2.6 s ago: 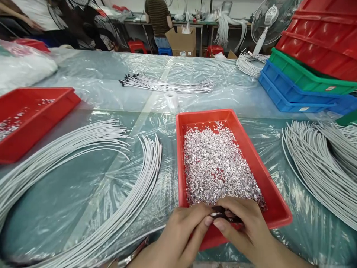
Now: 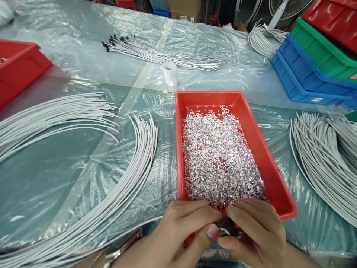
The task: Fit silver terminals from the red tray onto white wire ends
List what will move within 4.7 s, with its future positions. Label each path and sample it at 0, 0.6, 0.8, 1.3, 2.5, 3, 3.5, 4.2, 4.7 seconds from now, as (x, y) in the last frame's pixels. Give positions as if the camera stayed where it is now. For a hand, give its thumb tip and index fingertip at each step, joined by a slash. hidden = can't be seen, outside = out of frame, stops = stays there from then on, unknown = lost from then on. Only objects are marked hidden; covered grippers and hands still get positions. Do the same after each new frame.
black thread snips: (229, 226) (228, 227) (228, 227) (228, 226) (228, 230) (229, 233) (227, 238) (229, 255) (253, 231)
single white wire: (222, 230) (222, 230) (222, 231) (222, 229) (218, 232) (219, 237) (221, 241) (220, 256) (218, 230)
left hand: (217, 228)/(225, 233) (213, 227)/(218, 237) (213, 227)/(218, 236) (214, 228)/(221, 235) (205, 231)/(215, 241) (207, 244)/(221, 236) (213, 238)/(220, 248) (218, 252)/outside (214, 225)/(214, 258)
right hand: (228, 242)/(228, 227) (227, 240)/(228, 231) (227, 238)/(228, 229) (223, 236)/(224, 227) (222, 245)/(216, 228) (226, 253)/(220, 234) (223, 258)/(224, 231) outside/(225, 247) (223, 236)/(225, 228)

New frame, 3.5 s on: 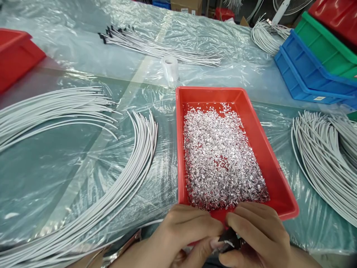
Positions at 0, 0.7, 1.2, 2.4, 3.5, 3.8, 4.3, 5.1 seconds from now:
black thread snips: (231, 238) (233, 255) (258, 232) (251, 219) (249, 222) (248, 221) (247, 217) (246, 211)
single white wire: (224, 241) (223, 256) (221, 229) (222, 231) (223, 244) (223, 244) (222, 242) (217, 225)
left hand: (216, 238)/(223, 248) (222, 252)/outside (218, 225)/(217, 258) (220, 228)/(216, 264) (221, 238)/outside (223, 236)/outside (220, 232)/outside (218, 227)/(210, 243)
right hand: (229, 261)/(227, 231) outside/(228, 246) (227, 236)/(229, 229) (222, 233)/(224, 234) (224, 254)/(232, 247) (224, 254)/(231, 245) (224, 256)/(230, 244) (221, 231)/(219, 230)

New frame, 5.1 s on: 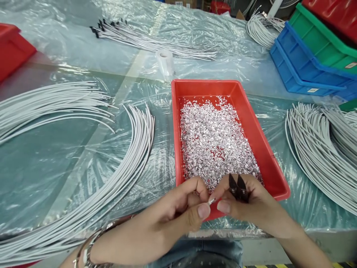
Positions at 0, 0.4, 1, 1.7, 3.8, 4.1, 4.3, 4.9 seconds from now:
black thread snips: (238, 188) (237, 187) (236, 185) (237, 186) (241, 169) (236, 172) (236, 171) (237, 175)
single white wire: (211, 202) (211, 197) (212, 196) (212, 198) hidden hidden (150, 204) (163, 175)
left hand: (212, 202)/(205, 218) (209, 199)/(202, 218) (209, 195)/(201, 217) (209, 193)/(207, 219) unknown
right hand: (215, 207)/(213, 206) (211, 201)/(216, 201) (212, 199)/(218, 200) (212, 197)/(216, 200) (224, 176)/(226, 169) (218, 175)/(223, 177) (220, 172)/(222, 177) (220, 174)/(226, 184)

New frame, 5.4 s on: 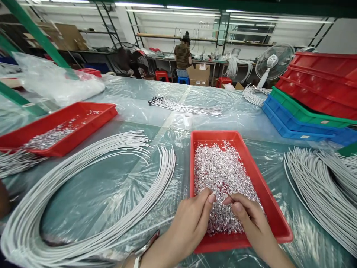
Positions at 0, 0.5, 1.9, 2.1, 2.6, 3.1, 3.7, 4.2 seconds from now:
black thread snips: (237, 204) (233, 207) (225, 210) (225, 210) (223, 212) stops
single white wire: (214, 194) (219, 200) (218, 211) (218, 211) (218, 211) (218, 217) stops
left hand: (213, 198)/(213, 209) (216, 202)/(217, 213) (213, 211)/(219, 219) (214, 209)/(219, 218) (216, 208)/(214, 224) (217, 211)/(215, 227) (216, 216)/(223, 225) (211, 219)/(220, 216)
right hand: (232, 202)/(224, 205) (224, 207)/(221, 207) (219, 213)/(221, 218) (220, 214)/(222, 219) (219, 214)/(221, 218) (220, 216)/(221, 216) (220, 220)/(221, 221) (219, 218)/(220, 220)

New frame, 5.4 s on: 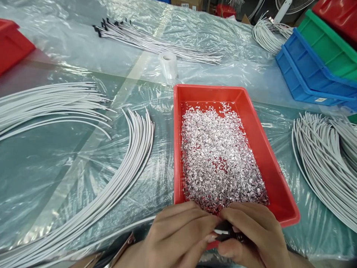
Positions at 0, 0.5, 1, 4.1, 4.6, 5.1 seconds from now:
black thread snips: (228, 231) (226, 231) (225, 232) (223, 245) (222, 246) (241, 228)
right hand: (229, 259)/(223, 232) (221, 250)/(217, 224) (223, 254)/(218, 234) outside/(216, 234) outside/(216, 234) outside/(220, 222)

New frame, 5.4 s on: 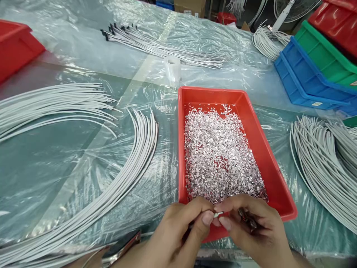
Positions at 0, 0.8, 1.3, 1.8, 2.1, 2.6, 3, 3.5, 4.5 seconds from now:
black thread snips: (248, 220) (247, 210) (244, 205) (242, 204) (244, 204) (245, 202) stops
left hand: (211, 216)/(219, 228) (213, 218)/(210, 238) (213, 218)/(204, 240) (211, 218)/(207, 238) (213, 226)/(216, 222) (212, 219)/(213, 228) (211, 217)/(212, 227) (211, 219)/(215, 226) (210, 220)/(214, 231)
right hand: (218, 218)/(218, 213) (218, 224)/(223, 226) (221, 226)/(223, 223) (221, 228)/(223, 222) (221, 223)/(220, 223) (218, 215)/(223, 221) (217, 216)/(223, 221) (218, 219)/(227, 222) (219, 222)/(226, 224)

